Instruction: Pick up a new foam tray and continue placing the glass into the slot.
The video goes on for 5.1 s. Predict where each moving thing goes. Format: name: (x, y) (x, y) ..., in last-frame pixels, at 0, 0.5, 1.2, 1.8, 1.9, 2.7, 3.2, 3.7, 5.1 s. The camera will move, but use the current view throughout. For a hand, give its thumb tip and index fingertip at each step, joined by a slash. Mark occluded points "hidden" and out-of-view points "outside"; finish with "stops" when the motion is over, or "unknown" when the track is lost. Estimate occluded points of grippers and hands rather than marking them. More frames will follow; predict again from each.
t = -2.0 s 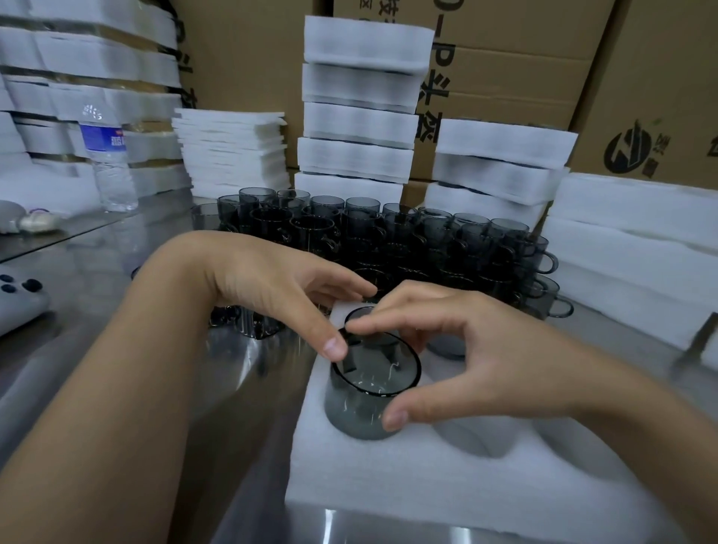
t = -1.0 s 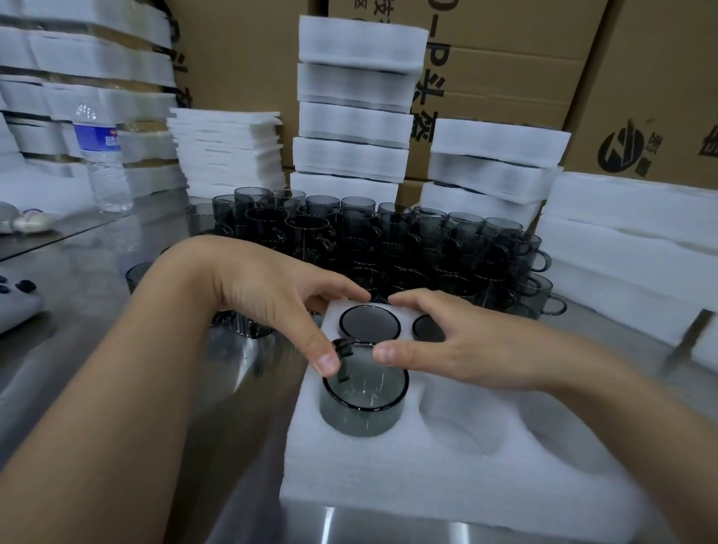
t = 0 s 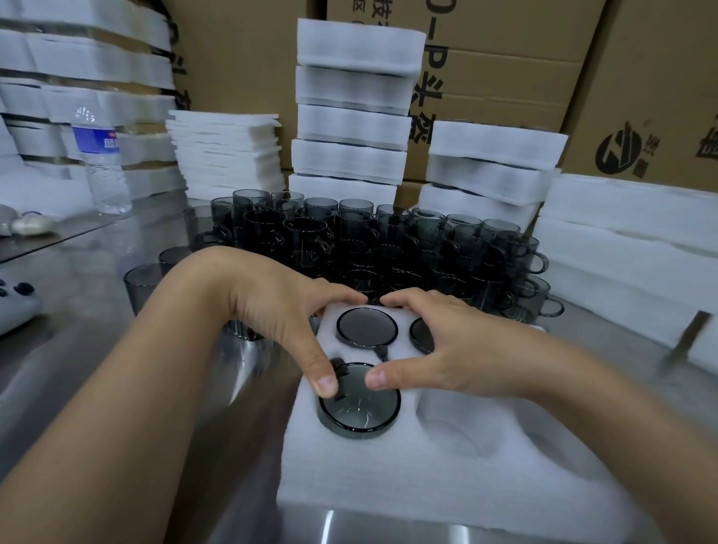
smoky glass mug: (243, 329) (243, 329) (253, 319) (308, 300) (319, 296) (427, 259) (426, 248) (434, 251) (423, 273)
left hand: (329, 397)/(379, 308) (342, 367)/(377, 303) (278, 325)/(274, 298) (317, 276)/(331, 269) (332, 258)/(351, 251) (410, 273)/(417, 277) (437, 277)/(413, 205) (441, 285)/(417, 209) (374, 257)/(413, 237)
right hand: (363, 385)/(367, 297) (374, 379)/(366, 301) (388, 336)/(365, 304) (392, 317)/(369, 304) (396, 302)/(372, 302) (434, 243)/(424, 254) (445, 257)/(442, 255) (453, 270)/(436, 258) (424, 278)/(420, 226)

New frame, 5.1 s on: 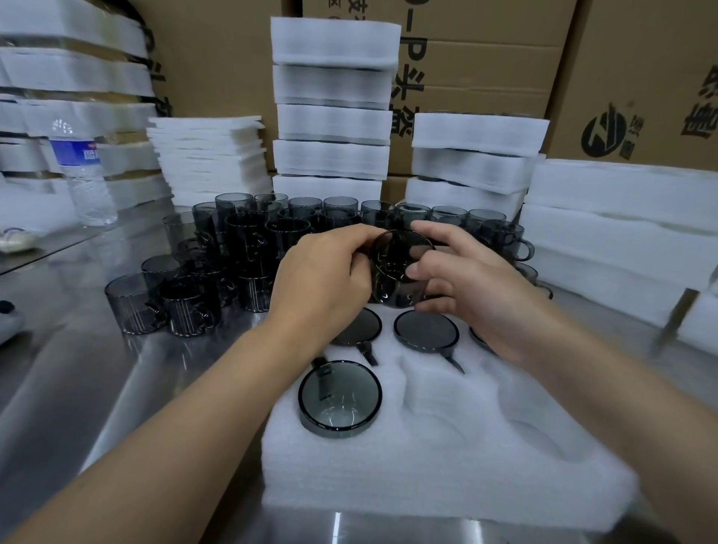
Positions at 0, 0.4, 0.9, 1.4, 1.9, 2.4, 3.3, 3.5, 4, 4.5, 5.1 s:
smoky glass mug: (399, 267) (401, 285) (467, 355) (443, 390) (438, 399) (445, 399) stops
smoky glass mug: (288, 239) (288, 239) (288, 239) (288, 239) (288, 239) (288, 239) (288, 239) (288, 239) (288, 239) (299, 238) (385, 230)
left hand: (354, 254)/(393, 231) (354, 256)/(387, 218) (394, 281)/(432, 260) (394, 285)/(439, 300) (405, 299)/(439, 316) (420, 391)/(429, 298) (413, 396)/(420, 294) (423, 382)/(423, 297) (334, 264)/(305, 204) (325, 257)/(308, 209) (398, 265)/(396, 225)
right hand: (403, 272)/(400, 220) (380, 294)/(391, 219) (464, 350)/(421, 325) (446, 429)/(419, 357) (437, 458)/(397, 368) (464, 380)/(412, 316) (461, 394)/(414, 326) (461, 395)/(416, 326) (461, 394)/(416, 327) (463, 395)/(417, 328) (432, 244)/(415, 255)

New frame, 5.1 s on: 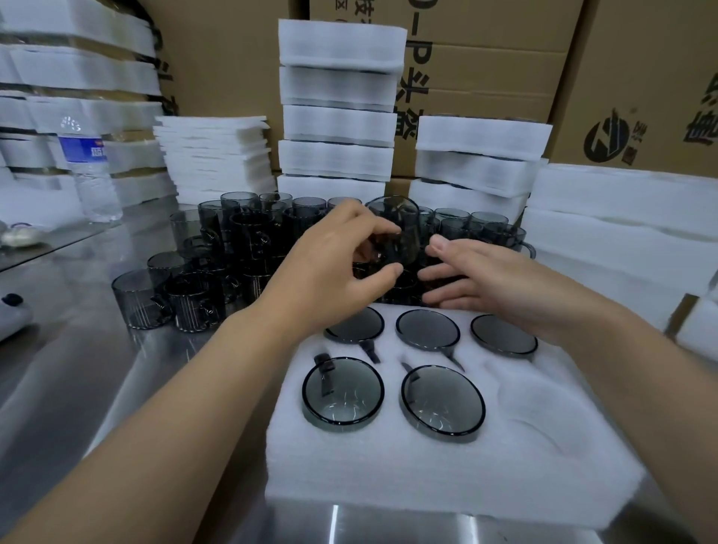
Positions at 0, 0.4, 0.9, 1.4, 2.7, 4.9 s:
smoky glass mug: (390, 230) (409, 257) (416, 253) (414, 255) (431, 269) (565, 400)
left hand: (401, 265)/(400, 226) (406, 283)/(424, 239) (413, 293)/(406, 243) (413, 289)/(399, 235) (390, 259)/(400, 250) (447, 321)/(452, 313)
right hand: (435, 245)/(418, 256) (428, 246)/(423, 245) (434, 256)/(424, 235) (433, 256)/(419, 236) (424, 279)/(430, 234) (672, 448)/(554, 371)

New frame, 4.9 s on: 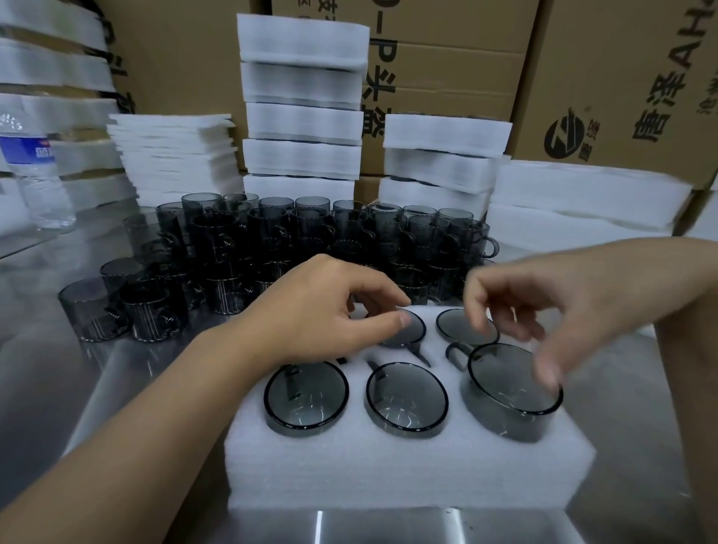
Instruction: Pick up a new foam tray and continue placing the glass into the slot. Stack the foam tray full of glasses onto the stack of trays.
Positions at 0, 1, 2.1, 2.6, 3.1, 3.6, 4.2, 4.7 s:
white foam tray: (406, 426) (406, 426) (406, 426) (406, 426) (406, 426) (406, 426) (432, 402) (516, 82)
smoky glass mug: (305, 398) (305, 398) (305, 398) (305, 398) (305, 398) (314, 382) (323, 363) (448, 51)
smoky glass mug: (406, 398) (406, 398) (406, 398) (406, 398) (406, 398) (406, 398) (432, 366) (511, 61)
smoky glass mug: (510, 390) (507, 399) (506, 402) (506, 402) (507, 404) (510, 403) (560, 370) (594, 47)
left hand: (410, 317)/(416, 309) (456, 410)/(494, 391) (453, 418)/(493, 399) (457, 418)/(495, 399) (466, 427)/(500, 406) (442, 450)/(489, 402) (335, 449)/(333, 395) (435, 86)/(442, 62)
right hand: (611, 429)/(510, 362) (514, 380)/(549, 338) (533, 413)/(523, 400) (547, 415)/(573, 449) (527, 428)/(577, 449) (538, 437)/(539, 392) (562, 465)/(559, 395) (577, 94)/(599, 56)

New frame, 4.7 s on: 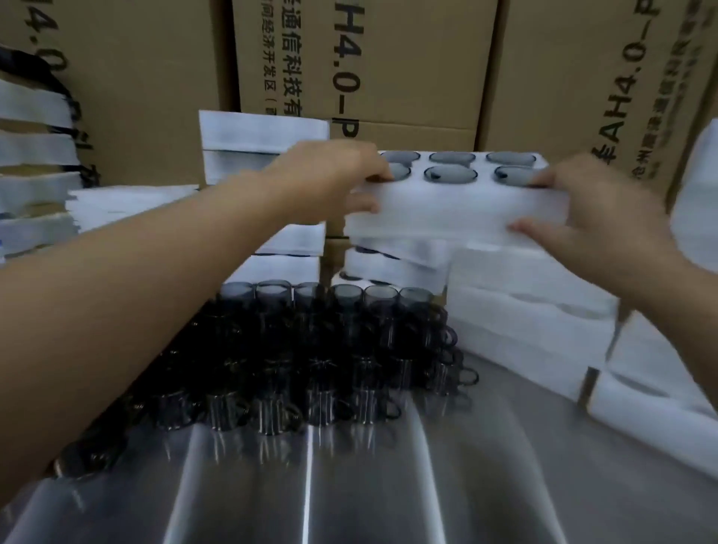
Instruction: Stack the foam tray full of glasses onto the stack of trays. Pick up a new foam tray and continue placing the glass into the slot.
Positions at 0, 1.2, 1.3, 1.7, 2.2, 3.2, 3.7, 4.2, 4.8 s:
white foam tray: (454, 200) (410, 181) stops
white foam tray: (533, 275) (533, 275) (533, 275) (531, 241) (437, 262) outside outside stops
left hand: (380, 200)/(387, 176) (430, 227)/(450, 208) (466, 256)/(487, 233) (463, 247)/(489, 229) (364, 277)/(395, 251) (329, 515)/(353, 457) (348, 467)/(346, 437) (324, 427)/(320, 423) (126, 455)/(99, 435)
right hand: (509, 214)/(525, 180) (528, 210)/(522, 206) (544, 226)/(544, 229) (587, 253)/(567, 225) (502, 297)/(482, 254) outside (344, 408)/(338, 437) (346, 424)/(332, 449) (349, 422)/(329, 452)

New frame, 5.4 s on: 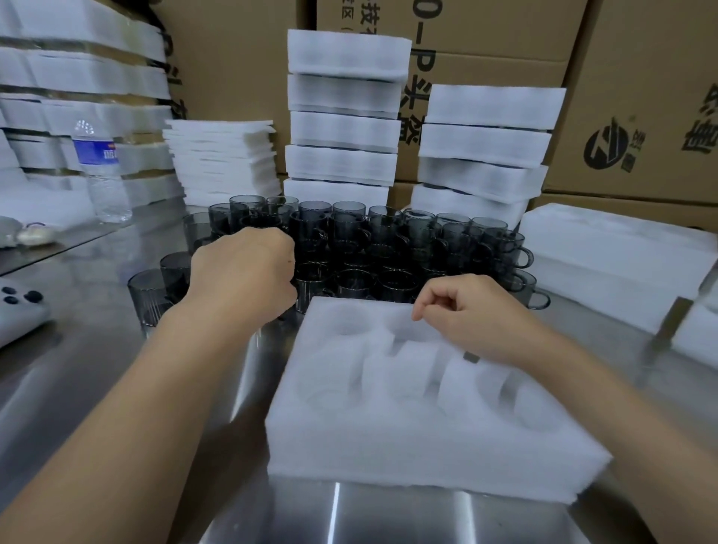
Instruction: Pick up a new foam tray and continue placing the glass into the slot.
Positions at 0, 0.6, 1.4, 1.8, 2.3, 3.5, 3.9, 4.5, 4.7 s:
smoky glass mug: (298, 299) (421, 289) (424, 278) (426, 279) (430, 279) (347, 282) (337, 298) (338, 308) (339, 312)
left hand: (268, 275)/(277, 274) (403, 298)/(394, 319) (427, 324)/(408, 232) (418, 339)/(413, 240) (424, 342)/(425, 250) (350, 306)/(350, 276) (347, 323)/(341, 300) (347, 333)/(358, 298) (351, 312)/(354, 299)
right hand: (426, 307)/(413, 321) (428, 256)/(418, 265) (436, 253)/(429, 258) (435, 251)/(423, 260) (436, 256)/(426, 264) (352, 289)/(340, 261) (366, 309)/(344, 284) (367, 314)/(342, 287) (368, 310)/(348, 284)

